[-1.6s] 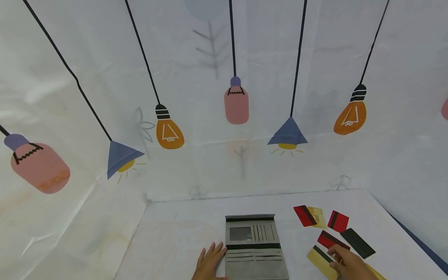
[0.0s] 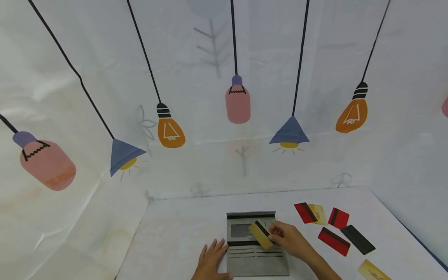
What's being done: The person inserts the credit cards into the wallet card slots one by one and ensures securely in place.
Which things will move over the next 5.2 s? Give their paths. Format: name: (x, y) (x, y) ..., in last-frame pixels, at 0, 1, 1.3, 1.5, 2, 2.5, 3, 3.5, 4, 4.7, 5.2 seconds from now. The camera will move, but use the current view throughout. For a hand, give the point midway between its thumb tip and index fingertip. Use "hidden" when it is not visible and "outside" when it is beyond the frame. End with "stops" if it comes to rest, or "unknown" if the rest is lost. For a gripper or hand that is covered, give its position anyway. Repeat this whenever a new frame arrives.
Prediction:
gold card with black stripe: (261, 235) (244, 234) (244, 236) (244, 237) (244, 238) (243, 241) (242, 243) (241, 244) stops
right hand: (269, 240) (252, 240) (251, 241) (251, 242) (250, 241) (247, 241) (246, 241) (246, 243) (245, 244) stops

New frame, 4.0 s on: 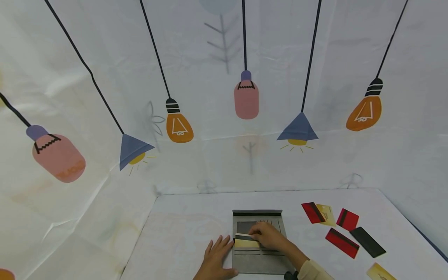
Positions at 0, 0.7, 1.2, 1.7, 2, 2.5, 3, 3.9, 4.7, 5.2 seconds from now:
right hand: (250, 240) (250, 242) (250, 243) (249, 246) (249, 247) (249, 248) (249, 248) (250, 249) (257, 238) (282, 234)

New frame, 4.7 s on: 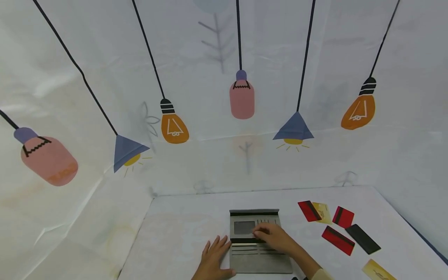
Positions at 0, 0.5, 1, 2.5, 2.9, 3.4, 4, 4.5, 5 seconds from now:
red card with black stripe: (338, 240) (338, 240) hidden (338, 239) (338, 238) (338, 240) (330, 238) (318, 238) (303, 235)
right hand: (254, 238) (279, 233) (310, 232) (346, 247) (344, 244) (348, 240) (340, 240) (328, 240) (313, 238)

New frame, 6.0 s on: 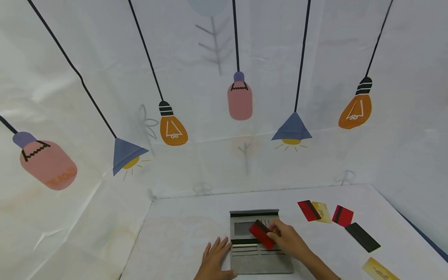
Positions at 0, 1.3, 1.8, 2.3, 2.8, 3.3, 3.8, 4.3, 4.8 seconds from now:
red card with black stripe: (262, 234) (245, 237) (246, 238) (245, 241) (244, 243) (245, 244) (244, 245) stops
right hand: (269, 237) (251, 239) (251, 239) (248, 240) (247, 243) (247, 244) (246, 246) (247, 250) (248, 252)

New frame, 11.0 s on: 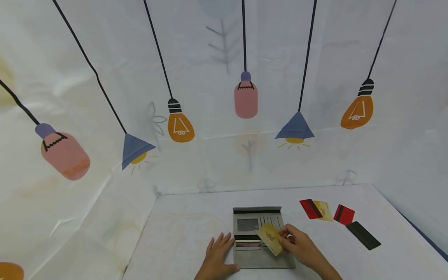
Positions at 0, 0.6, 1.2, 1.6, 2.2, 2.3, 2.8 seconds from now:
gold card with printed design: (271, 240) (249, 234) (247, 236) (249, 239) (248, 241) stops
right hand: (281, 242) (256, 237) (255, 238) (253, 239) (252, 241) stops

